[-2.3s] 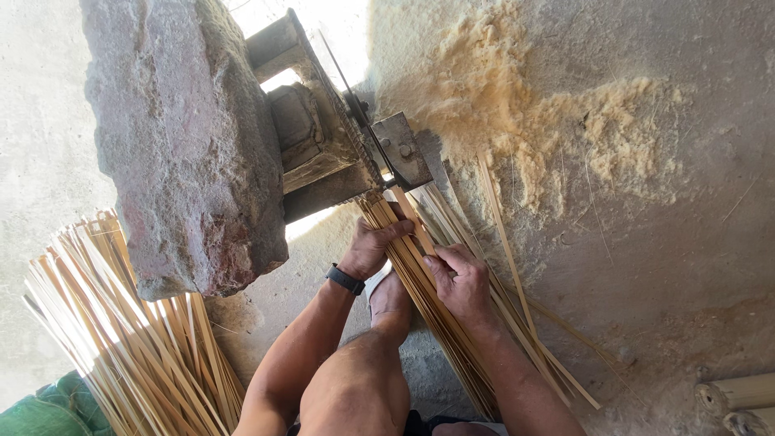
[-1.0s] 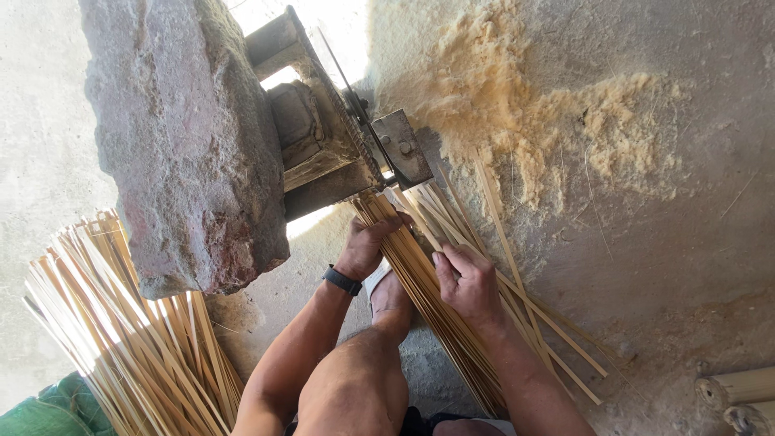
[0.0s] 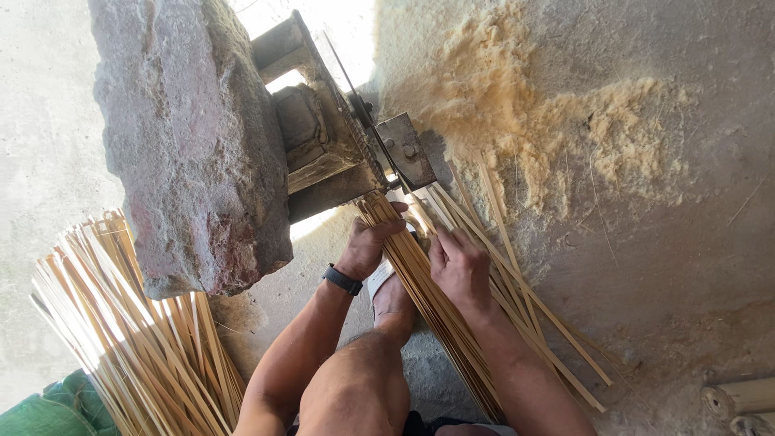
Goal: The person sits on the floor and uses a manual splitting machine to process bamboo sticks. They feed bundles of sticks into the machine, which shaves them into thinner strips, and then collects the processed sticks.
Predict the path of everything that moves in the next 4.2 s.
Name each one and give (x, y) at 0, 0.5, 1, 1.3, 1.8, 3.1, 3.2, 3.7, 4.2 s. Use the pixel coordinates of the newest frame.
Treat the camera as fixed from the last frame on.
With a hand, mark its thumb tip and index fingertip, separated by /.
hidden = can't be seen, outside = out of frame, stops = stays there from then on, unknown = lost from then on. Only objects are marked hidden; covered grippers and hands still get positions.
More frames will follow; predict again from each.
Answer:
right hand: (432, 239)/(434, 223) (437, 255)/(442, 241) (416, 224)/(420, 211) (428, 259)/(437, 239) (420, 227)/(424, 208) (431, 264)/(434, 249) (433, 262)/(433, 248) (425, 230)/(423, 229) (433, 258)/(437, 242)

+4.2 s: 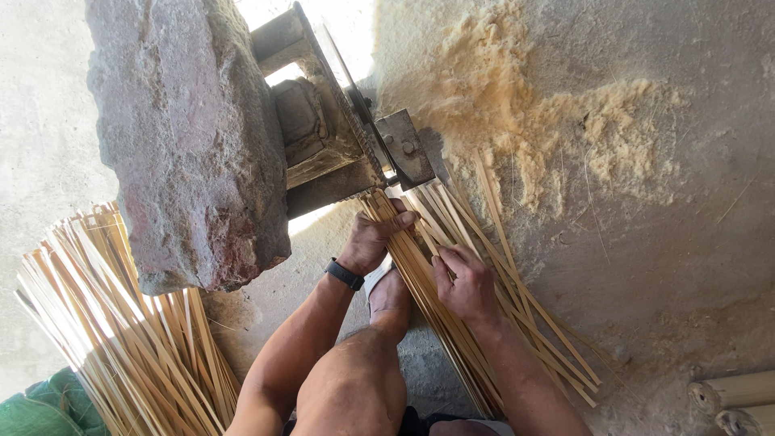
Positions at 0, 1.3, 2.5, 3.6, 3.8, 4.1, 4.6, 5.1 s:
right hand: (436, 257)/(440, 241) (436, 239)/(438, 225) (431, 229)/(435, 217) (437, 249)/(439, 239) (441, 247)/(445, 235) (425, 221)/(428, 212) (460, 261)/(465, 262) (433, 266)/(435, 256)

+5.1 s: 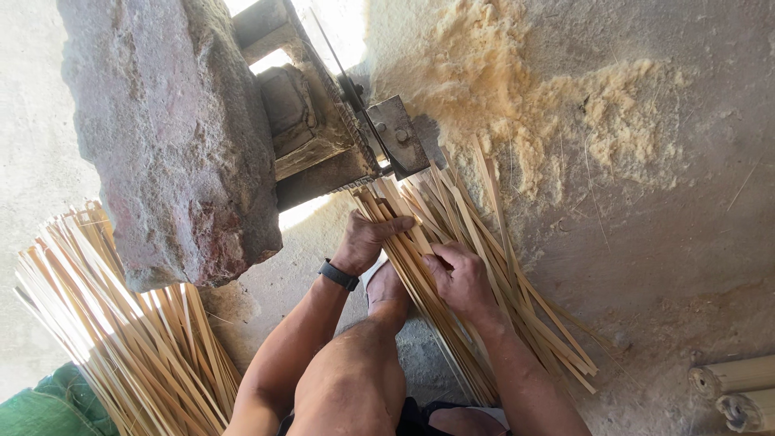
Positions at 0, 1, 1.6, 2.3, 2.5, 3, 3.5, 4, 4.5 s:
right hand: (429, 256)/(431, 246) (433, 244)/(438, 231) (432, 224)/(436, 207) (414, 213)/(416, 192) (431, 228)/(432, 206) (418, 208)/(420, 206) (431, 245)/(433, 232) (426, 222)/(426, 208) (421, 213)/(422, 198)

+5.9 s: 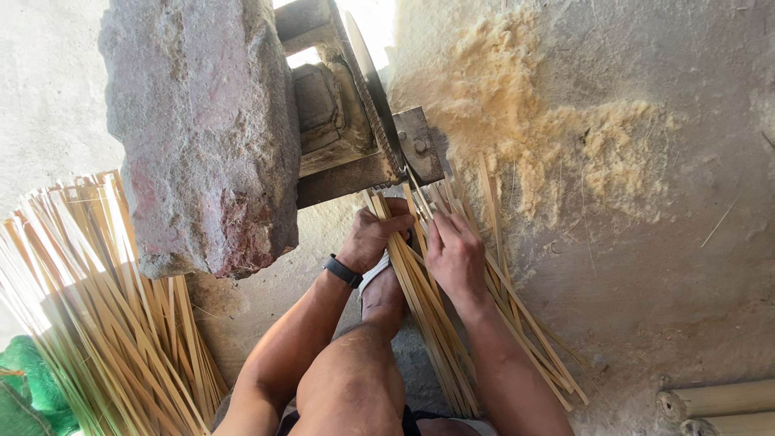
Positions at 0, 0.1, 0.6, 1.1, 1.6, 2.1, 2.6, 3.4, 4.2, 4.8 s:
right hand: (436, 228)/(438, 218) (443, 247)/(447, 233) (426, 217)/(429, 209) (435, 254)/(439, 241) (440, 233)/(443, 219) (428, 218)/(430, 208) (435, 257)/(435, 249) (442, 235)/(447, 224) (452, 252)/(458, 235) (432, 223)/(434, 215)

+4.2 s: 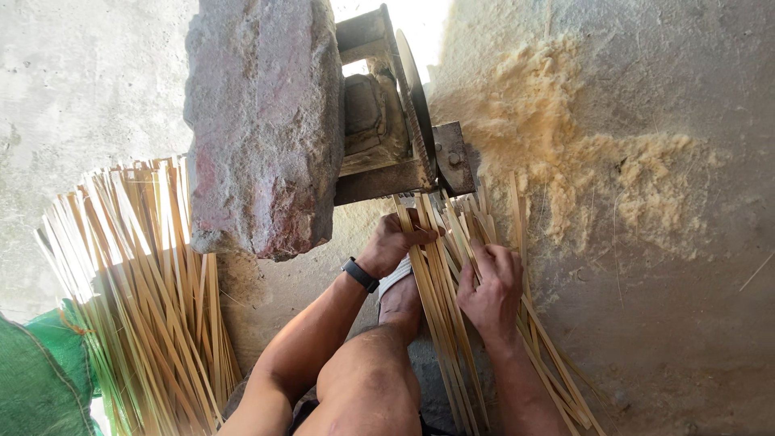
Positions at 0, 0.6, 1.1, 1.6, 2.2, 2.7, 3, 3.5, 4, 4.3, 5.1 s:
left hand: (434, 236)/(437, 227) (433, 231)/(433, 226) (433, 231)/(437, 220) (430, 229)/(431, 222) (433, 229)/(438, 220) (449, 228)/(443, 229) (436, 240)/(438, 227) (437, 227)/(439, 220) (432, 223)/(433, 215) (434, 221)/(439, 211) (439, 227)/(441, 220)
right hand: (468, 261)/(474, 245) (450, 232)/(452, 224) (456, 253)/(458, 240) (456, 251)/(464, 234) (449, 232)/(451, 219) (460, 259)/(462, 248) (453, 231)/(452, 227) (456, 258)/(458, 246) (461, 249)/(468, 233) (458, 254)/(460, 245) (457, 247)/(457, 241)

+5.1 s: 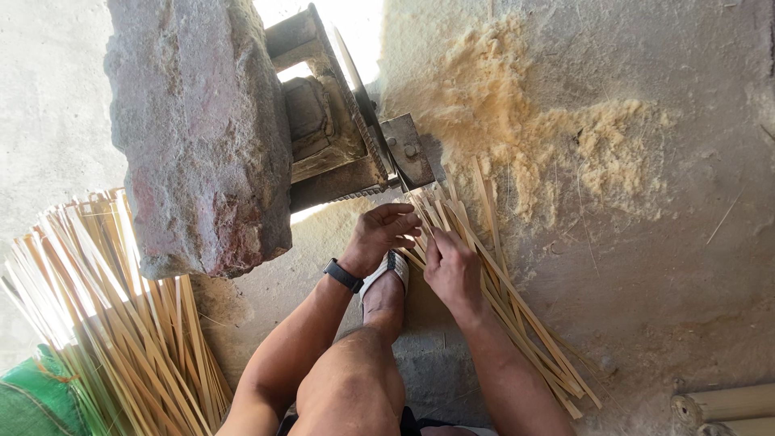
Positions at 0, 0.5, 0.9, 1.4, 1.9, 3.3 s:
bunch of shaved bamboo strips: (499, 293) (494, 282) (483, 297) (543, 260) outside (417, 429)
left hand: (409, 220)/(412, 213) (415, 265)/(419, 265) (411, 272)/(414, 269) (539, 272)/(524, 220) outside (342, 356)/(341, 330)
right hand: (430, 237)/(430, 232) (452, 296)/(498, 242) (470, 312)/(494, 288) (524, 298)/(537, 264) (643, 420)/(694, 352) (405, 354)/(385, 329)

